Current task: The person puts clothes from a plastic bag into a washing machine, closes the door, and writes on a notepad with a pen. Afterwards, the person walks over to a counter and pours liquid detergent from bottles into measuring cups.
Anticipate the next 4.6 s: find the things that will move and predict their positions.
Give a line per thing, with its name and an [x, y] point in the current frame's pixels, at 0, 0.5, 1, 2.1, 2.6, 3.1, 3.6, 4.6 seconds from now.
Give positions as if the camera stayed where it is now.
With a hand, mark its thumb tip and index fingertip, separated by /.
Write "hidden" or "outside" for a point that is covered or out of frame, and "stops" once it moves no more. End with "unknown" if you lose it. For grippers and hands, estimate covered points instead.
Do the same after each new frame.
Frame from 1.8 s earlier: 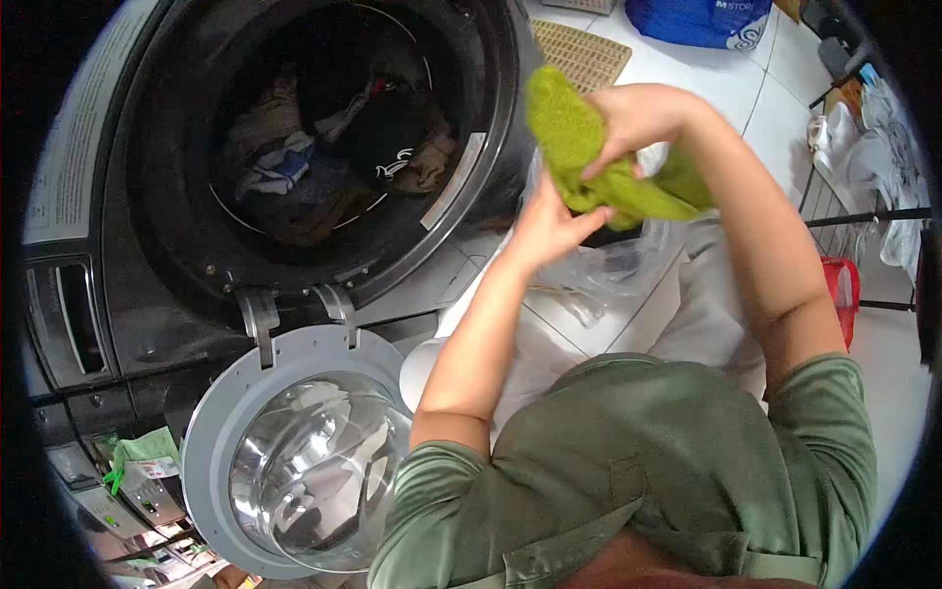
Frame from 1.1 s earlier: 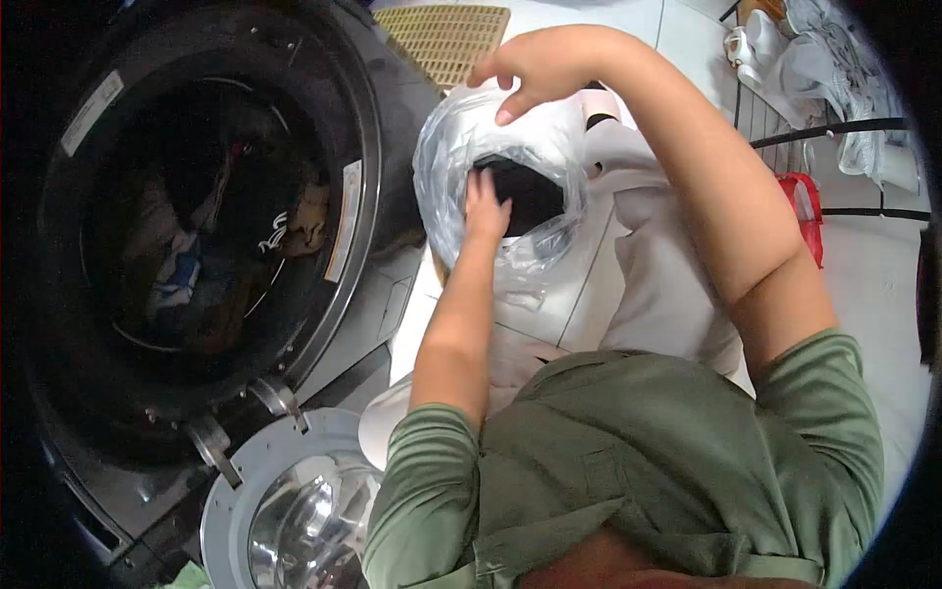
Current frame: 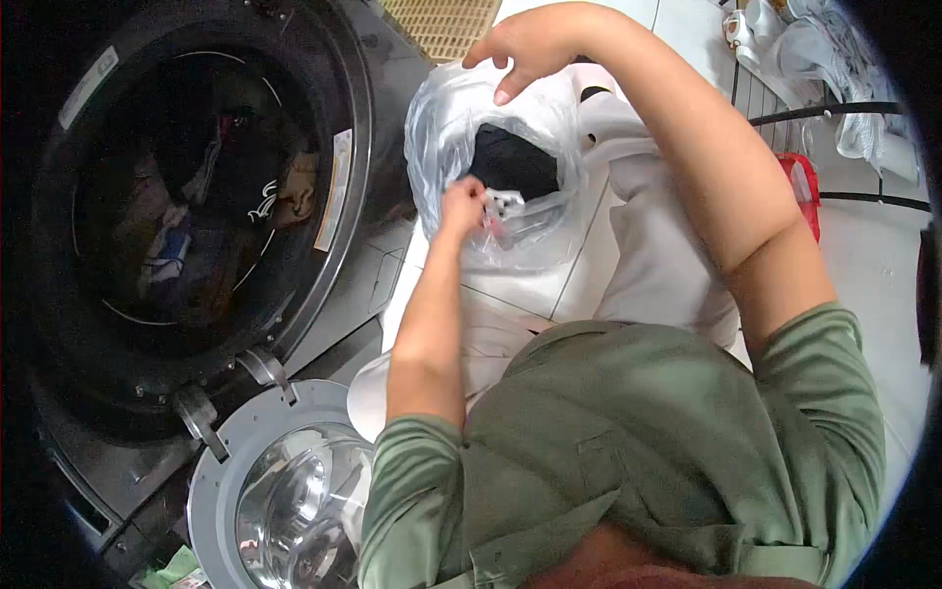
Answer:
clear plastic bag: [496, 169] [475, 225] [483, 160] [488, 205] [477, 162] [494, 148] [490, 167] [491, 164]
black garment with white patch: [512, 165] [317, 103] hidden hidden hidden hidden hidden hidden
dark gray garment: hidden [478, 186] [478, 186] [414, 72] [143, 206] [179, 222] [219, 240] [219, 240]
coral pink garment: hidden hidden hidden [477, 190] [477, 190] [498, 171] [500, 184] [113, 221]
left hand: [480, 195]/[477, 192] [390, 129]/[279, 80] [176, 180]/[165, 169] [429, 121]/[314, 60] [141, 202]/[136, 194] [489, 199]/[477, 191] [470, 135]/[465, 128] [172, 207]/[166, 195]
right hand: [505, 104]/[473, 63] [351, 94]/[344, 51] [509, 93]/[486, 53] [393, 81]/[386, 46] [513, 91]/[485, 52] [516, 100]/[481, 60] [503, 150]/[464, 109] [475, 77]/[456, 46]

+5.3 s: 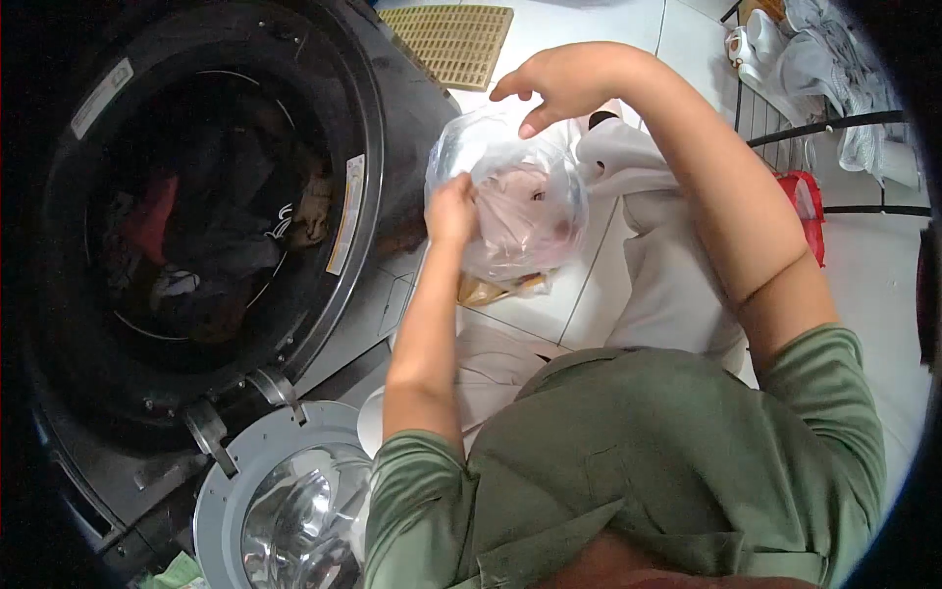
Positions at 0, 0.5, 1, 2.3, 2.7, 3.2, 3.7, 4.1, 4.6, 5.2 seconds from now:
clear plastic bag: [508, 199] [509, 235] [509, 235] [508, 196] [499, 202] [505, 217] [507, 206] stops
pale pink garment: [515, 214] [408, 156] [108, 269] [225, 217] stops
mustard yellow garment: [493, 287] [493, 287] [493, 287] [533, 61] [558, 82] [532, 100] [586, 93] [520, 148] [587, 61] [560, 171]
small bright pink garment: hidden hidden [534, 207] [537, 223] [512, 215] [468, 190] [519, 38] [527, 40] [537, 42] [552, 45]
blue garment with white stripe: hidden hidden hidden hidden hidden hidden hidden [512, 259] [505, 200] [479, 109]
left hand: [469, 189]/[467, 188] [498, 206]/[429, 132] [168, 254]/[168, 244] [514, 207]/[509, 193] [499, 211]/[489, 197] [502, 157]/[493, 151] [462, 141]/[460, 134] [431, 86]/[429, 81] [497, 223]/[479, 204] [481, 27]/[452, 13]
right hand: [531, 136]/[495, 92] [397, 130]/[389, 124] [515, 88]/[507, 66] outside [565, 46]/[538, 19] [552, 11]/outside [582, 64]/[543, 27] [553, 7]/outside outside [555, 75]/[513, 12]

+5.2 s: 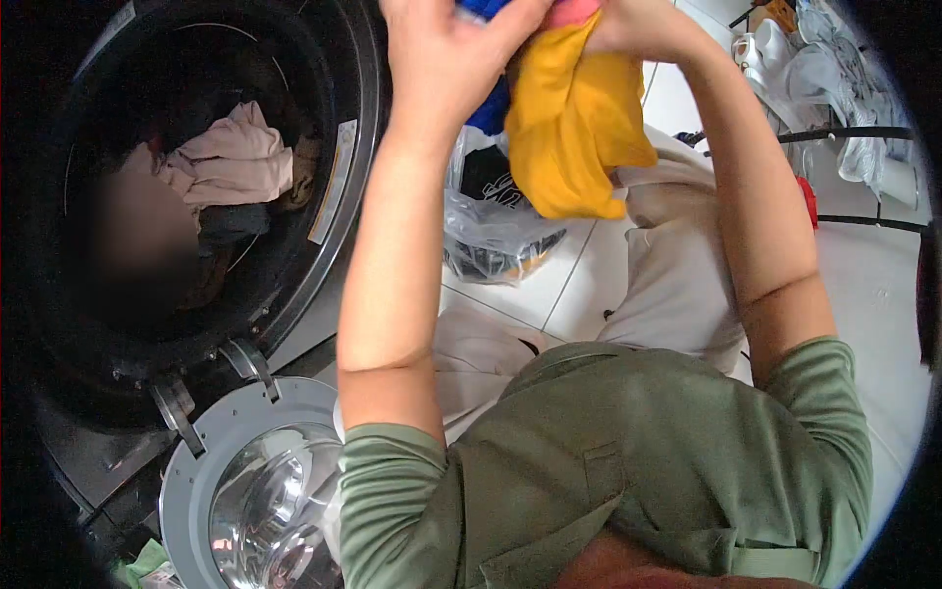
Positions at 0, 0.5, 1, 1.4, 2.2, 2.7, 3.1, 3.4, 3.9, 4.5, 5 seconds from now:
clear plastic bag: [497, 228] [497, 228] [497, 228] [498, 176] [494, 197] stops
mustard yellow garment: [577, 125] [604, 41] [590, 47] [618, 58] [658, 129] [456, 226] hidden hidden hidden hidden hidden
red garment: hidden hidden hidden hidden hidden hidden [189, 253] [193, 159] [224, 162] stops
blue garment with white stripe: [489, 66] outside [516, 4] [541, 18] [617, 32] [424, 27] [205, 207] [170, 130] [228, 112] stops
black garment with white print: [493, 180] [496, 188] [499, 191] [493, 186] [483, 100] outside [162, 118] [140, 139] hidden hidden hidden
brown towel: hidden hidden hidden hidden hidden hidden [472, 191] [472, 191] [481, 188] [490, 195] [317, 223]
left hand: outside [470, 186]/[457, 177] [489, 214]/[474, 213] [472, 186]/[463, 187] outside [564, 233]/[527, 211] [174, 136]/[139, 137] [166, 112]/[148, 109] [157, 123]/[149, 123] [423, 216]/[419, 198] [293, 225]/[289, 214]
right hand: [571, 41]/outside outside outside outside [618, 18]/outside outside [166, 179]/[125, 169] [178, 99]/[163, 89] [504, 189]/[503, 184] [494, 179]/[493, 176] [430, 173]/[436, 177]

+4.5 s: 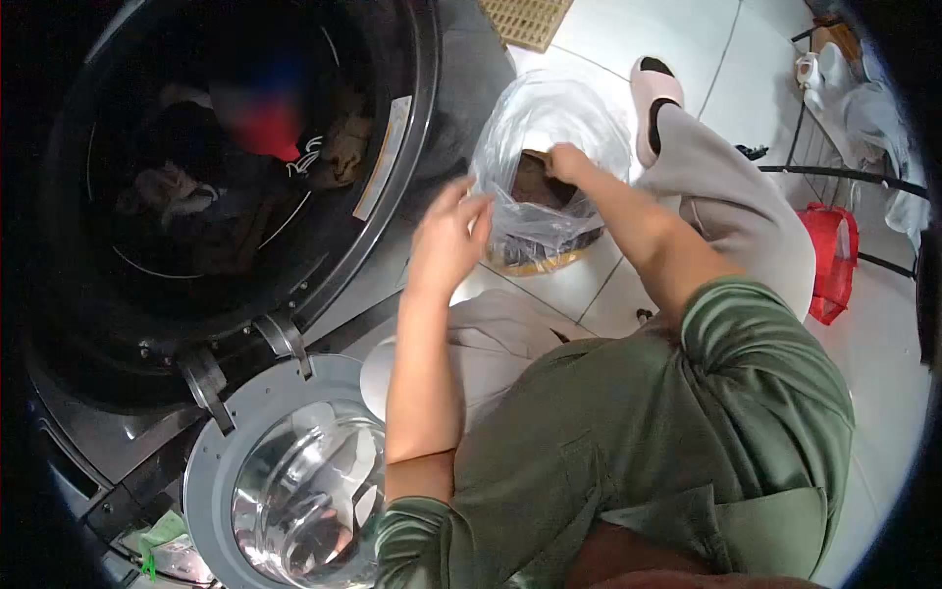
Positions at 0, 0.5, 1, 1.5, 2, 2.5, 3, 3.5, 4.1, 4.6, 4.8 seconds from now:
brown towel: [542, 183] [366, 204] [366, 223] [428, 221] [366, 222] [376, 329] [415, 312] hidden hidden hidden hidden
cream cloth: hidden [534, 197] [543, 195] [382, 125] [293, 191] [317, 252] [482, 319] hidden hidden [195, 233] [195, 233]
small yellow cloth: hidden [534, 253] [534, 253] [534, 253] [537, 209] [405, 234] [253, 227] hidden hidden [166, 204] [166, 204]
left hand: [481, 208]/[478, 188] [342, 207]/[337, 194] [315, 219]/[291, 215] [391, 185]/[363, 160] [303, 196]/[281, 199] [316, 302]/[241, 210] [286, 228]/[315, 175] [320, 322]/[296, 311] [323, 300]/[304, 283] [368, 288]/[353, 266] [372, 286]/[361, 265]
right hand: [547, 167]/[547, 163] [487, 159]/[493, 163] [555, 198]/[554, 195] [454, 113]/[453, 116] [538, 185]/[539, 174] [236, 165]/[240, 118] [416, 297]/[338, 196] [133, 185]/[124, 134] [195, 234]/[201, 202] [290, 175]/[294, 152] [301, 187]/[277, 153]

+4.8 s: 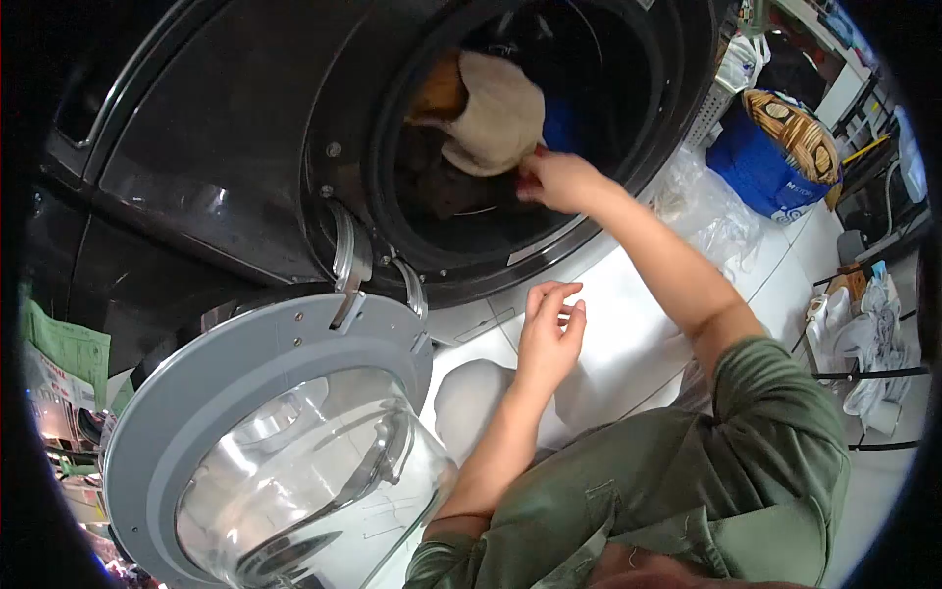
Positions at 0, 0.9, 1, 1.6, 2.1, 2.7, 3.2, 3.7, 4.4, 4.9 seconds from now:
round washing machine door: [277, 454] [277, 454] [277, 454] [277, 454] [269, 443] [360, 518] [610, 422] [603, 191] [483, 123] [483, 123]
left hand: [583, 307]/[579, 288] [575, 298]/[573, 280] [585, 300]/[582, 281] [589, 301]/[584, 281] outside unknown
right hand: [525, 201]/[522, 162] [526, 208]/[533, 200] [511, 195]/[513, 195] [562, 123]/[566, 120] [650, 246]/[628, 217] [737, 370]/[733, 334] [770, 419]/[770, 376] [823, 451]/[831, 423] [671, 534]/[671, 533] [655, 518]/[660, 519]

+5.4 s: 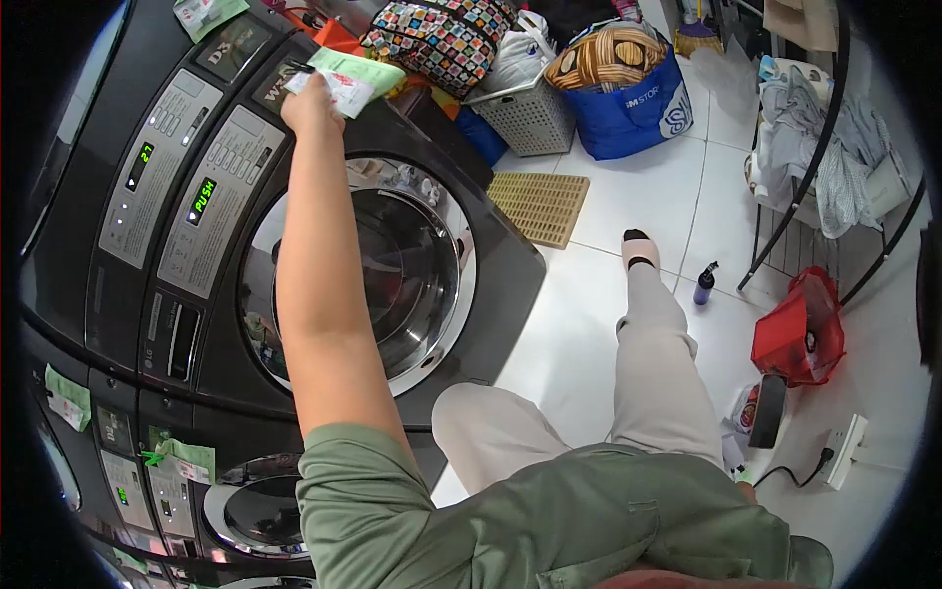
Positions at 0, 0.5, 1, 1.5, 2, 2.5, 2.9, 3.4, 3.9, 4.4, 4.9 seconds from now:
clipped green and white note slips: [350, 80] [650, 325] [650, 362] [650, 364] [642, 366] [643, 366] [642, 366] [653, 369] [537, 259] [361, 83] [366, 95]
pen with black cap: hidden [824, 357] [737, 360] [722, 379] [716, 353] [717, 353] [716, 348] [737, 320] [512, 168] [305, 54] [295, 61]
left hand: [322, 75]/[316, 77] [624, 305]/[625, 284] [667, 408]/[641, 343] [633, 364]/[637, 361] [624, 357]/[635, 365] [624, 356]/[634, 365] [623, 356]/[631, 368] [620, 354]/[633, 364] [551, 325]/[539, 287] [499, 305]/[492, 283] [485, 295]/[484, 281]
right hand: [733, 481]/[742, 481] [773, 386]/[777, 388] [702, 325]/[692, 316] [669, 344]/[670, 349] [649, 338]/[659, 366] [651, 339]/[664, 366] [651, 338]/[664, 364] [693, 304]/[681, 327] [504, 215]/[513, 198] [306, 81]/[317, 61] [307, 92]/[325, 73]

